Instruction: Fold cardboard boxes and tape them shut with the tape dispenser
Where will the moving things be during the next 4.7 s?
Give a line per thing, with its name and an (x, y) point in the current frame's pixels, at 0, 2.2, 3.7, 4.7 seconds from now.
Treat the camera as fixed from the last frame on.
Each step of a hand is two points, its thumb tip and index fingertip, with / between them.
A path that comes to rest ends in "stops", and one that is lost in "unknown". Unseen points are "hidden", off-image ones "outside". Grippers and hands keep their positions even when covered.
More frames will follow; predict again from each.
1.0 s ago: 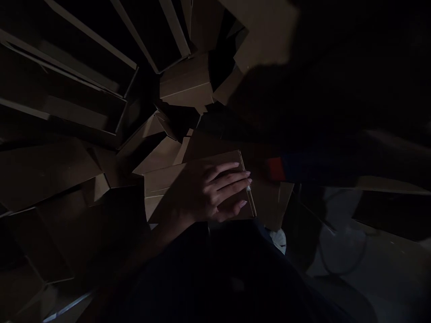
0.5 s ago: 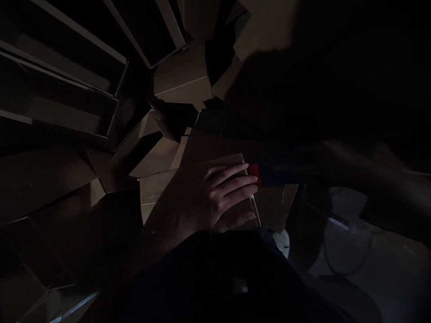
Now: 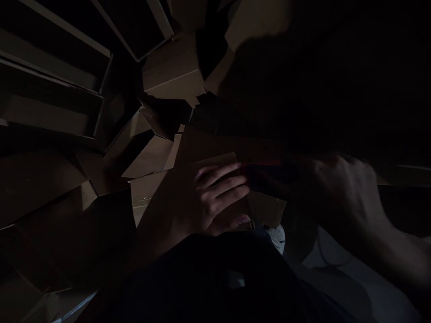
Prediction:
taped brown cardboard box: (190, 193) (194, 196) (195, 193) (185, 204)
left hand: (253, 219)/(253, 190) (249, 211)/(251, 189) (217, 167)/(212, 144) (210, 175)/(208, 173)

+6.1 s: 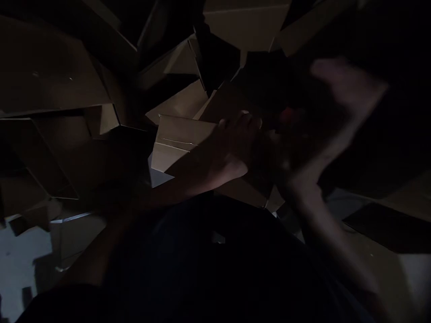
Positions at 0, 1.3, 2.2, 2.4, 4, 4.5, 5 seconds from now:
taped brown cardboard box: (212, 160) (219, 157) (227, 153) (227, 151) (226, 153) (229, 154) (225, 152)
left hand: (263, 139)/(260, 129) (182, 143)/(160, 121) (177, 127)/(185, 125) (174, 125)/(189, 130) (171, 125)/(179, 124) unknown
right hand: (292, 119)/(312, 65) (256, 163)/(282, 136) (287, 148)/(293, 129) (307, 145)/(301, 127) (298, 154)/(269, 148) (300, 152)/(270, 149) (305, 155)/(291, 137)

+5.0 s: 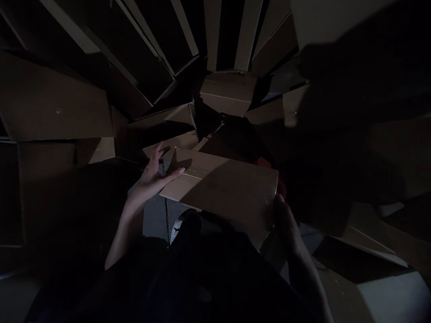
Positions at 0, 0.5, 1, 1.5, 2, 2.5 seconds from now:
left hand: (184, 168)/(169, 140) (205, 169)/(177, 137) (199, 169)/(180, 137) (195, 167)/(180, 140) (186, 166)/(178, 141) (178, 165)/(174, 140)
right hand: (278, 196)/(265, 181) (249, 186)/(278, 159) stops

